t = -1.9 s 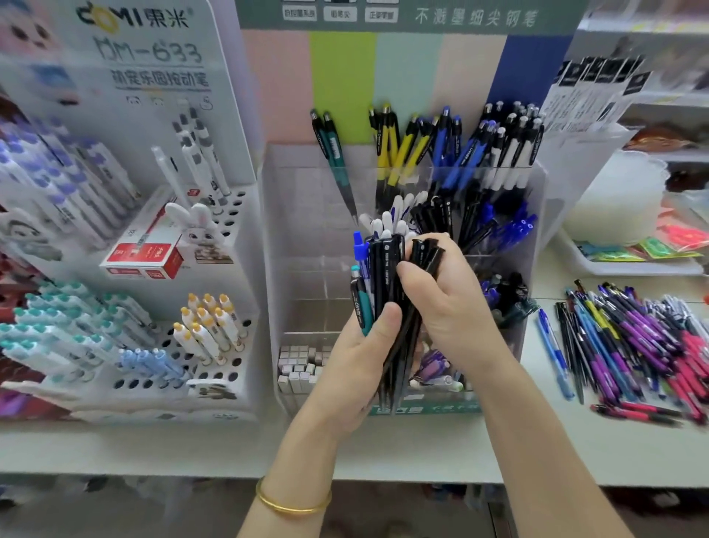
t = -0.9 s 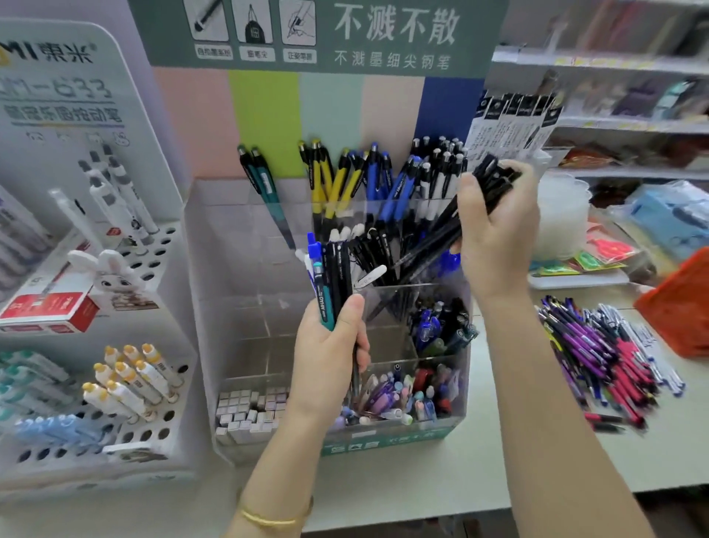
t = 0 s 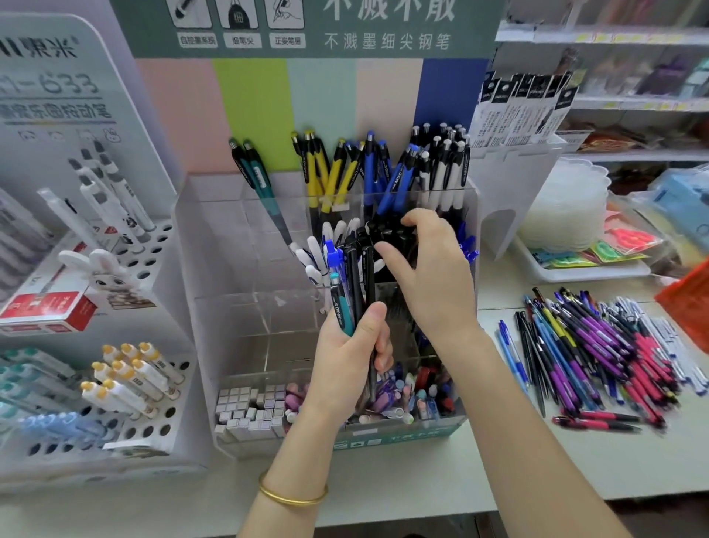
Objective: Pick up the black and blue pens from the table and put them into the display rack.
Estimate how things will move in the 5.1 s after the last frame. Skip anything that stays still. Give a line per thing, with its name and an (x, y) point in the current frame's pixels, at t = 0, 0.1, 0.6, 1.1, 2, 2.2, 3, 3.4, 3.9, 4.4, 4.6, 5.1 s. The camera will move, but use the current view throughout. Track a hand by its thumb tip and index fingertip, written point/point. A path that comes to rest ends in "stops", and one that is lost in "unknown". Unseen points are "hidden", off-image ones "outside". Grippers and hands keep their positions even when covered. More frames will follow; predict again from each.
bunch of black pens: (361, 300) (363, 301) (395, 344) outside outside outside outside (497, 528) (423, 459) (396, 349) (452, 270) (418, 216)
slim black pen: hidden hidden hidden outside outside outside outside outside (470, 412) hidden hidden hidden
teal and black pen: (343, 313) (346, 314) (371, 349) outside outside outside outside (471, 516) (385, 454) (303, 346) (325, 321) (345, 297)
clear blue pen: (337, 280) (339, 281) (371, 309) outside outside outside outside (484, 470) (379, 406) (299, 306) (324, 281) (338, 261)
black pen: hidden hidden hidden hidden hidden hidden hidden hidden hidden (318, 324) (339, 301) (353, 280)
left hand: (380, 303)/(377, 340) (385, 306)/(379, 340) (424, 351)/(432, 384) outside outside outside outside outside (448, 449)/(463, 458) (342, 346)/(353, 352) (356, 319)/(364, 321) (369, 297)/(365, 305)
right hand: (381, 239)/(403, 214) (388, 240)/(405, 218) (474, 297)/(477, 280) outside outside outside outside (531, 498)/(537, 514) (398, 385)/(401, 399) (401, 273)/(410, 295) (463, 207)/(468, 227) (428, 168)/(432, 173)

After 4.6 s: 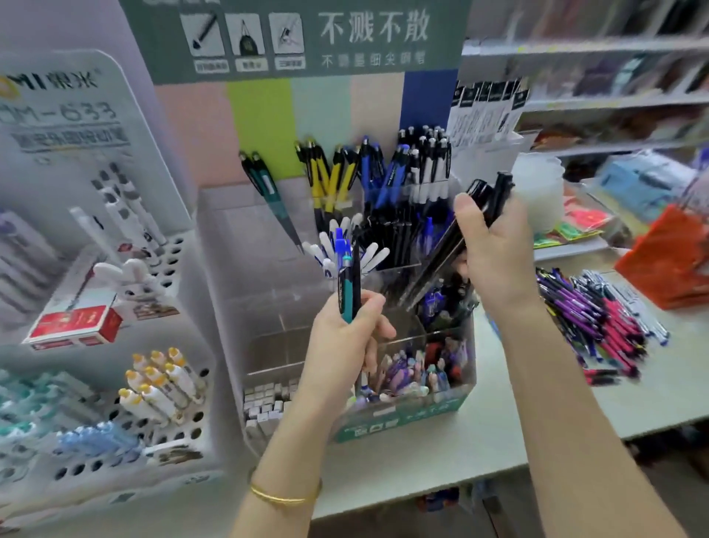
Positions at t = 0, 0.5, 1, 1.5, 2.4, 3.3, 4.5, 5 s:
bunch of black pens: (454, 242) (418, 201) (398, 200) (396, 229) hidden hidden hidden hidden
teal and black pen: (347, 302) (360, 281) (347, 273) (346, 268) (333, 286) (331, 305) (295, 311) (299, 312)
clear blue pen: (342, 266) (350, 250) (337, 241) (337, 239) (334, 258) (340, 278) (303, 283) (309, 285)
white pen with blue clip: hidden hidden hidden (360, 276) (349, 272) (359, 302) (373, 234) (343, 262)
black pen: (357, 283) (364, 265) (353, 256) (356, 253) (376, 264) (398, 241) hidden hidden
left hand: (375, 296)/(381, 298) (381, 278)/(379, 285) (374, 265)/(371, 256) (383, 260)/(372, 231) (377, 280)/(390, 283) (349, 274)/(394, 285) (324, 296)/(330, 285) (315, 308)/(336, 293)
right hand: (457, 187)/(463, 204) (423, 160)/(426, 164) (383, 182)/(390, 182) (379, 206)/(419, 160) (377, 225)/(386, 231) (412, 223)/(404, 203) (375, 211)/(378, 184) (351, 227)/(339, 217)

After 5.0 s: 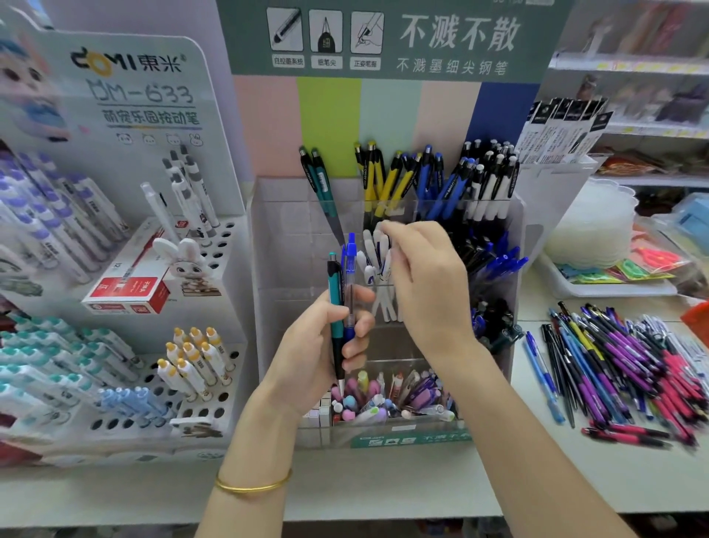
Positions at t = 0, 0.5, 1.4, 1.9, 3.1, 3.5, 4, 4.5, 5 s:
teal and black pen: (336, 316) (401, 324) (429, 307) (380, 186) hidden hidden hidden hidden hidden
clear blue pen: (349, 291) (440, 301) (506, 260) hidden hidden hidden hidden hidden hidden
bunch of blue and dark pens: (554, 372) (554, 372) (554, 372) hidden (569, 371) (588, 367) (578, 363) (559, 354) (541, 354)
left hand: (352, 316)/(375, 303) (435, 319)/(455, 316) (447, 296)/(481, 291) (366, 238)/(385, 218) (561, 372)/(526, 364) (607, 375)/(539, 336) (586, 368)/(534, 333) (562, 362)/(525, 327) (534, 372)/(514, 347)
right hand: (400, 238)/(389, 225) (451, 269)/(453, 249) (510, 250)/(515, 237) (398, 129)/(404, 101) (697, 361)/(690, 347) (661, 342)/(649, 331) (633, 325)/(619, 316) (613, 318)/(598, 310) (611, 322)/(596, 313)

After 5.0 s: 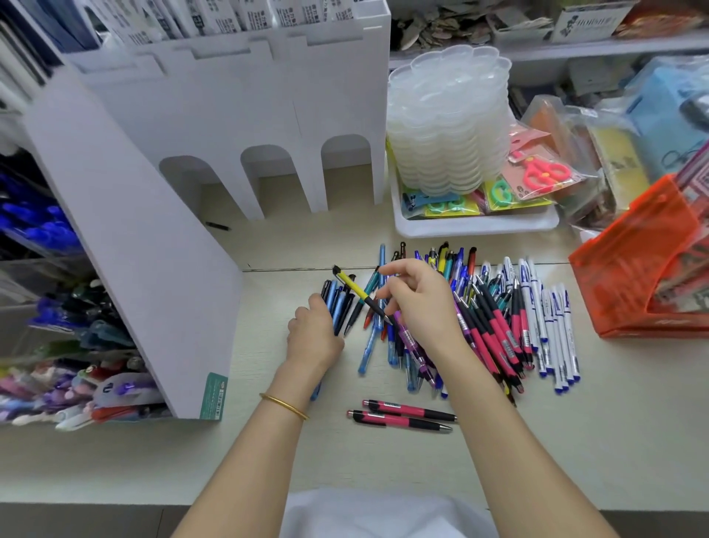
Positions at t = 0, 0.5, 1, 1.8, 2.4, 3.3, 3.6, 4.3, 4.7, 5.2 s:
bunch of blue and dark pens: (332, 316) (312, 318) (273, 338) (309, 225) (289, 232) outside outside outside outside outside
yellow and black pen: (361, 293) (346, 291) (333, 296) hidden hidden hidden (104, 379) stops
left hand: (331, 336)/(317, 304) (315, 335)/(301, 320) (297, 311)/(291, 311) (351, 252)/(337, 223) (341, 245)/(325, 221) outside outside outside outside outside
right hand: (398, 281)/(381, 269) (374, 289)/(357, 277) (345, 293)/(337, 289) (370, 238)/(341, 223) (355, 240)/(310, 235) outside outside outside outside outside

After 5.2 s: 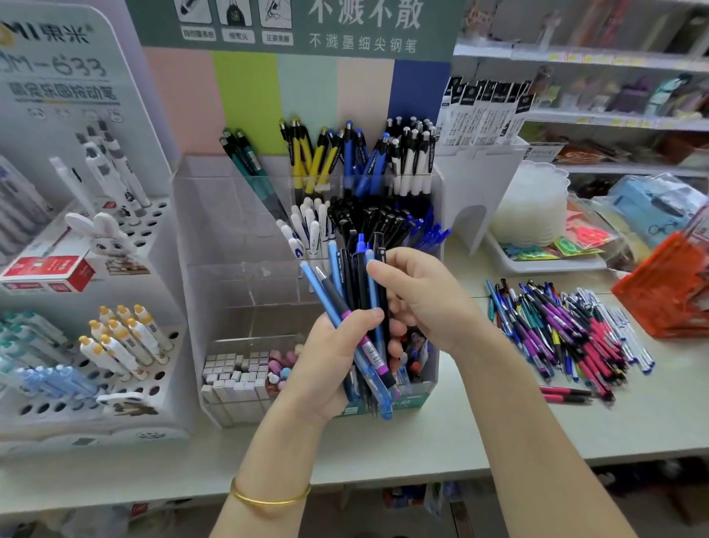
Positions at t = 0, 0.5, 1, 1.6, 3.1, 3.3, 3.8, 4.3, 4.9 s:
bunch of blue and dark pens: (354, 324) (361, 319) (355, 318) (332, 315) (343, 317) (340, 310) (328, 300) (323, 301) (324, 294)
few black pens: (380, 277) (383, 266) (400, 278) (404, 219) hidden hidden hidden hidden hidden
pair of black pens: hidden hidden hidden hidden (353, 284) (363, 292) (367, 278) (398, 206) (373, 238)
left hand: (385, 310)/(396, 315) (391, 299)/(396, 307) (380, 289)/(377, 301) (359, 304)/(357, 309) (375, 299)/(373, 310) (362, 287)/(370, 299) (351, 283)/(356, 282) (348, 300)/(353, 305) (361, 290)/(367, 293)
right hand: (367, 262)/(373, 275) (368, 247)/(384, 265) (402, 233)/(420, 260) (420, 177)/(418, 182) (347, 260)/(345, 244) (359, 255)/(358, 238) (375, 238)/(364, 226) (425, 170)/(422, 148) (378, 228)/(382, 198)

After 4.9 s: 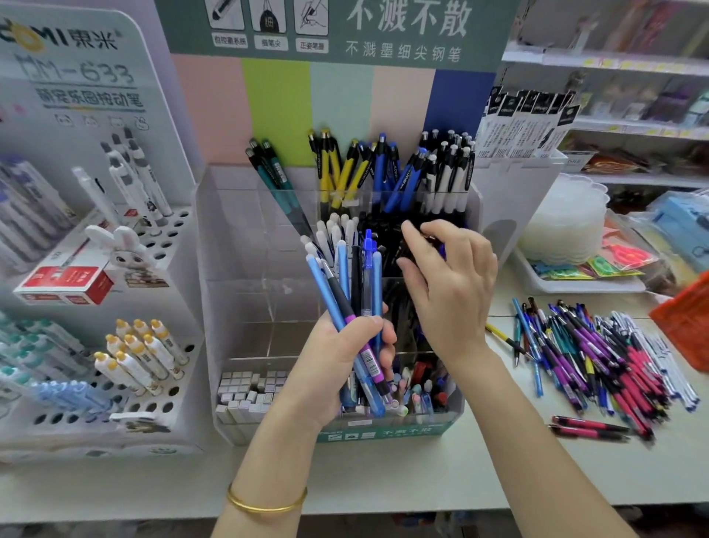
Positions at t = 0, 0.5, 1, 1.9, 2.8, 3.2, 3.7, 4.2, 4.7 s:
bunch of blue and dark pens: (352, 324) (341, 327) (311, 331) (343, 325) (339, 326) (337, 324) (324, 321) (321, 325) (328, 325)
glossy black pen: (357, 283) (341, 291) (310, 296) (346, 288) (443, 226) (415, 227) (426, 230) (419, 239) (438, 221)
left hand: (391, 321)/(401, 327) (373, 331)/(378, 336) (338, 337)/(347, 332) (374, 326)/(381, 328) (372, 327)/(377, 303) (374, 334)/(381, 296) (350, 312)/(359, 286) (344, 315)/(359, 290) (356, 317)/(371, 289)
right hand: (410, 249)/(415, 217) (404, 309)/(396, 305) (369, 334)/(355, 330) (380, 228)/(398, 218) (459, 190)/(476, 174) (417, 202)/(431, 186) (417, 221)/(442, 192) (416, 229)/(439, 200) (443, 203)/(471, 170)

